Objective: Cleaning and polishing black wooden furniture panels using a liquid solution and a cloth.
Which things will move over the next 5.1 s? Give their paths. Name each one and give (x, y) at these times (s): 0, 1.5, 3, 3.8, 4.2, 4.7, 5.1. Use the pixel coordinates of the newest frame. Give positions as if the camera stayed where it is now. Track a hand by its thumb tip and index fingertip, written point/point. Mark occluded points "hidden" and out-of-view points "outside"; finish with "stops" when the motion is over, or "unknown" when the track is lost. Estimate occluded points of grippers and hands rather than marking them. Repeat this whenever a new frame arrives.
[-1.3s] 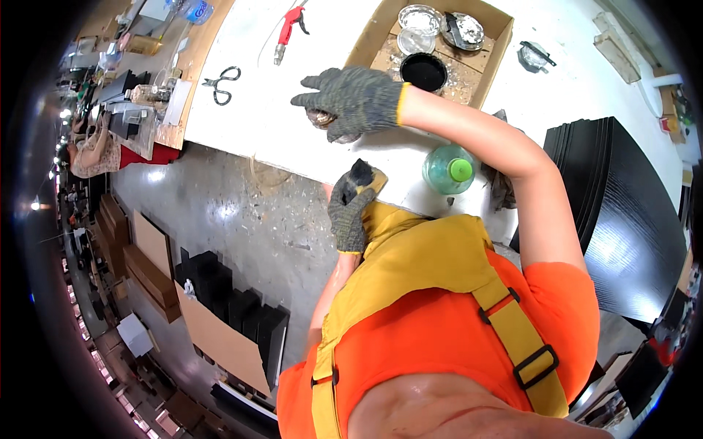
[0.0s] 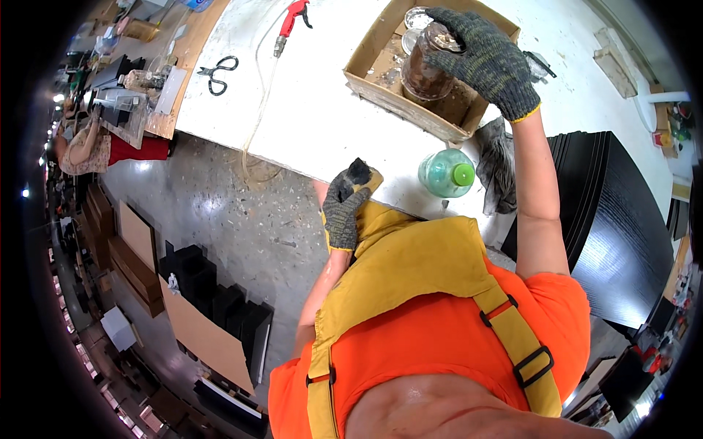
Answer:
brown glass jar: (429, 64) (463, 97) stops
black-stained yellow sponge: (365, 176) (368, 217) (614, 319) (628, 293) (625, 291) (624, 300) (630, 295)
dirty gray rag: (497, 165) (497, 165) (497, 165) (488, 170) (509, 179) (577, 162) (628, 223)
left hand: (367, 191)/(358, 171) (361, 240)/(359, 199) (491, 274)/(482, 251) (493, 158)/(498, 144) (529, 189)/(535, 158) (584, 163)/(590, 121) (617, 236)/(648, 185)
right hand: (433, 43)/(442, 14) (445, 224)/(470, 191) (613, 337)/(625, 299) (634, 302)/(635, 281) (631, 301)/(635, 280) (629, 311)/(632, 279) (636, 308)/(640, 284)

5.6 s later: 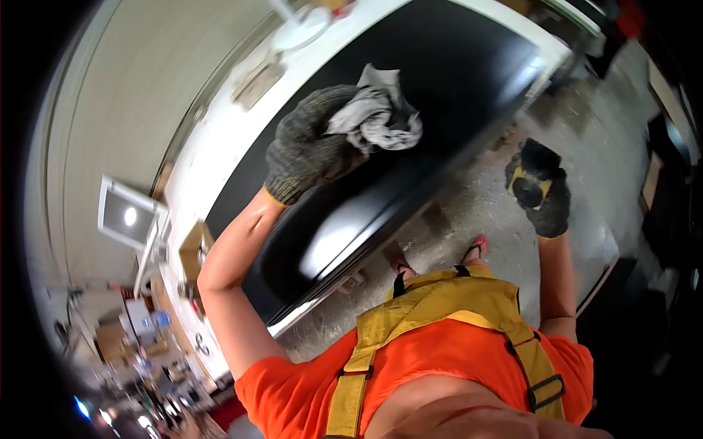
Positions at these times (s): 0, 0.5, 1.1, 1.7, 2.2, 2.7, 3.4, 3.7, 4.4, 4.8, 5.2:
black-stained yellow sponge: (533, 176) (596, 211) (625, 150) (624, 118) (624, 100) (596, 38) (558, 3) outside outside outside (526, 1)
dirty gray rag: (376, 113) (554, 44) (540, 5) (555, 53) (559, 31) hidden hidden hidden hidden hidden hidden
white cloth: hidden outside outside outside hidden hidden hidden hidden outside outside (546, 35)
left hand: (346, 138)/(351, 95) (548, 35)/(547, 38) (541, 1)/(541, 0) (548, 46)/(551, 49) (559, 37)/(555, 34) (531, 13)/(532, 14) outside outside outside outside (570, 1)/(564, 1)
right hand: (558, 165)/(525, 144) (605, 212)/(592, 197) (632, 154)/(622, 141) (631, 122)/(623, 113) (625, 100)/(622, 98) (598, 35)/(591, 32) (558, 3)/(552, 4) outside outside outside outside/(522, 0)

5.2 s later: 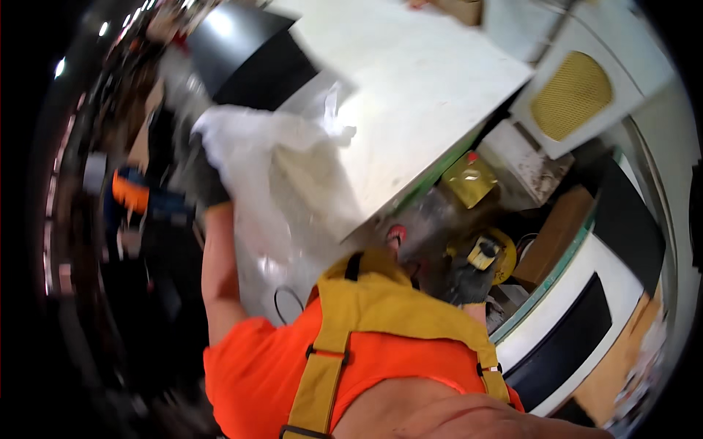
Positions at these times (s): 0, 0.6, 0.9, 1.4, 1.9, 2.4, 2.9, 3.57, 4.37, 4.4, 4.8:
black-stained yellow sponge: (484, 251) (381, 239) (273, 201) (228, 80) (215, 21) (207, 17) (252, 15) (257, 17) (261, 18) stops
white cloth: (275, 165) (231, 200) (217, 259) (168, 185) (178, 154) (164, 133) (181, 40) (193, 29) (191, 17) (188, 16) (203, 8)
left hand: (194, 133)/(190, 118) (182, 249)/(185, 241) (231, 276)/(237, 268) (160, 183)/(163, 178) (162, 150)/(173, 148) (177, 137)/(182, 136) (192, 43)/(200, 26) (205, 56)/(222, 45) (216, 14)/(218, 4) (214, 11)/(215, 2) (218, 10)/outside
right hand: (494, 251)/(483, 242) (391, 238)/(371, 229) (279, 189)/(265, 193) (224, 89)/(233, 64) (211, 17)/(218, 11) (204, 8)/(208, 13) (252, 8)/(255, 11) (256, 12)/(264, 10) stops

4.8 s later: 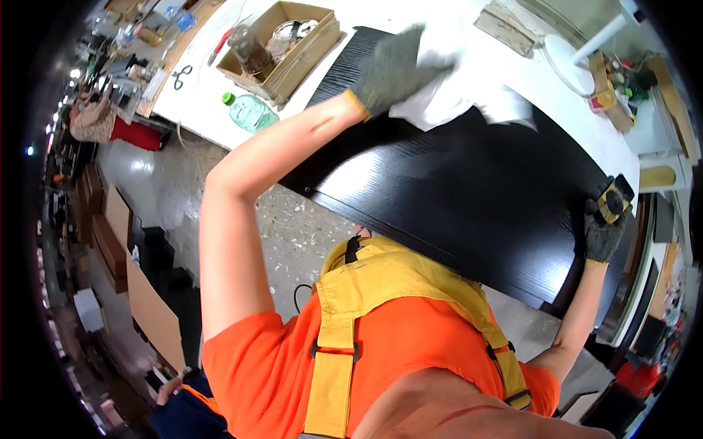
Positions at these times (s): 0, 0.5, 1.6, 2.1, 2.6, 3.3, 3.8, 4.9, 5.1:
black-stained yellow sponge: (614, 199) (615, 200) (281, 135) (319, 95) (306, 110) (272, 162) (366, 14) (451, 33) (453, 33)
white cloth: (456, 82) (510, 155) (433, 218) (422, 212) (432, 220) (446, 236) (424, 213) (386, 36) (352, 79)
left hand: (454, 87)/(437, 40) (497, 181)/(501, 140) (413, 224)/(423, 186) (406, 238)/(419, 198) (411, 235)/(422, 190) (408, 237)/(429, 215) (395, 228)/(412, 194) (373, 53)/(368, 37) (343, 99)/(337, 73)
right hand: (626, 208)/(614, 184) (628, 209)/(617, 183) (289, 152)/(272, 119) (311, 80)/(314, 76) (298, 124)/(303, 84) (272, 170)/(269, 151) (357, 18)/(370, 9) (463, 27)/(460, 21) (465, 27)/(463, 22)

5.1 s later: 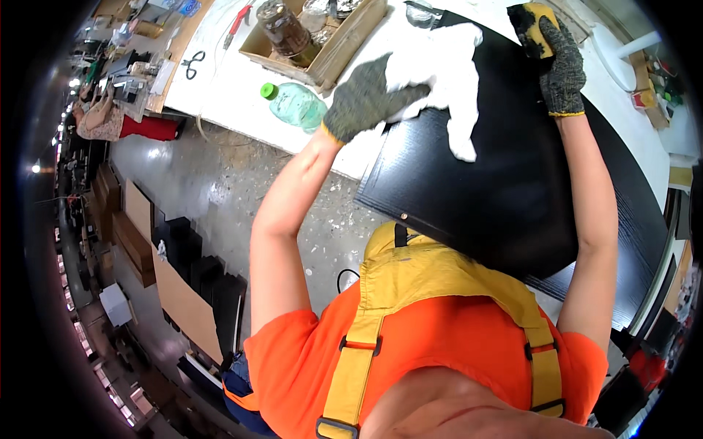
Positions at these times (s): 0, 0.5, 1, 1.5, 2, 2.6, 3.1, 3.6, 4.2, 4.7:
black-stained yellow sponge: (533, 29) (535, 31) (533, 37) (534, 31) (539, 36) (548, 41) (543, 32) (548, 34) outside outside
white cloth: (442, 77) (289, 217) (421, 115) (465, 38) (476, 25) (376, 182) (431, 163) (472, 38) (492, 148) (491, 151)
left hand: (432, 100)/(420, 65) (269, 219)/(259, 189) (407, 123)/(406, 75) (447, 45)/(439, 16) (432, 13)/(454, 5) (352, 226)/(363, 190) (406, 161)/(425, 121) (478, 38)/(463, 18) (456, 161)/(486, 127) (454, 167)/(485, 123)
right hand: (549, 27)/(541, 17) (542, 22)/(531, 9) (541, 26)/(525, 9) (558, 24)/(540, 10) (556, 22)/(539, 9) (563, 24)/(549, 14) (562, 26)/(547, 15) (538, 40)/(544, 23) outside outside

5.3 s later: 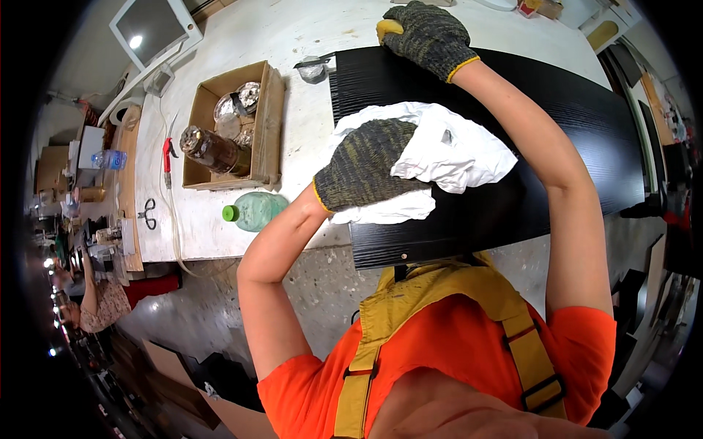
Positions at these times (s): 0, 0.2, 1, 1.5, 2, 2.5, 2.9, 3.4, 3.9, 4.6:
black-stained yellow sponge: (389, 30) (411, 29) (495, 35) (553, 52) (603, 78) (623, 92) (624, 93) (640, 170) (644, 241) (635, 225)
white cloth: (439, 154) (438, 154) (485, 162) (541, 165) (567, 165) (583, 165) (582, 153) (580, 152) (582, 150) (549, 119)
left hand: (422, 186)/(418, 131) (413, 186)/(416, 134) (468, 183)/(480, 148) (528, 184)/(545, 162) (559, 182)/(571, 164) (573, 177)/(585, 160) (578, 169)/(585, 148) (577, 167)/(577, 138) (578, 161)/(581, 123) (554, 130)/(535, 98)
right hand: (384, 25)/(394, 24) (409, 23)/(419, 25) (498, 37)/(497, 32) (555, 54)/(554, 51) (604, 77)/(605, 75) (625, 91)/(626, 92) (623, 96)/(622, 92) (637, 169)/(643, 159) (641, 241)/(651, 234) (630, 223)/(642, 218)

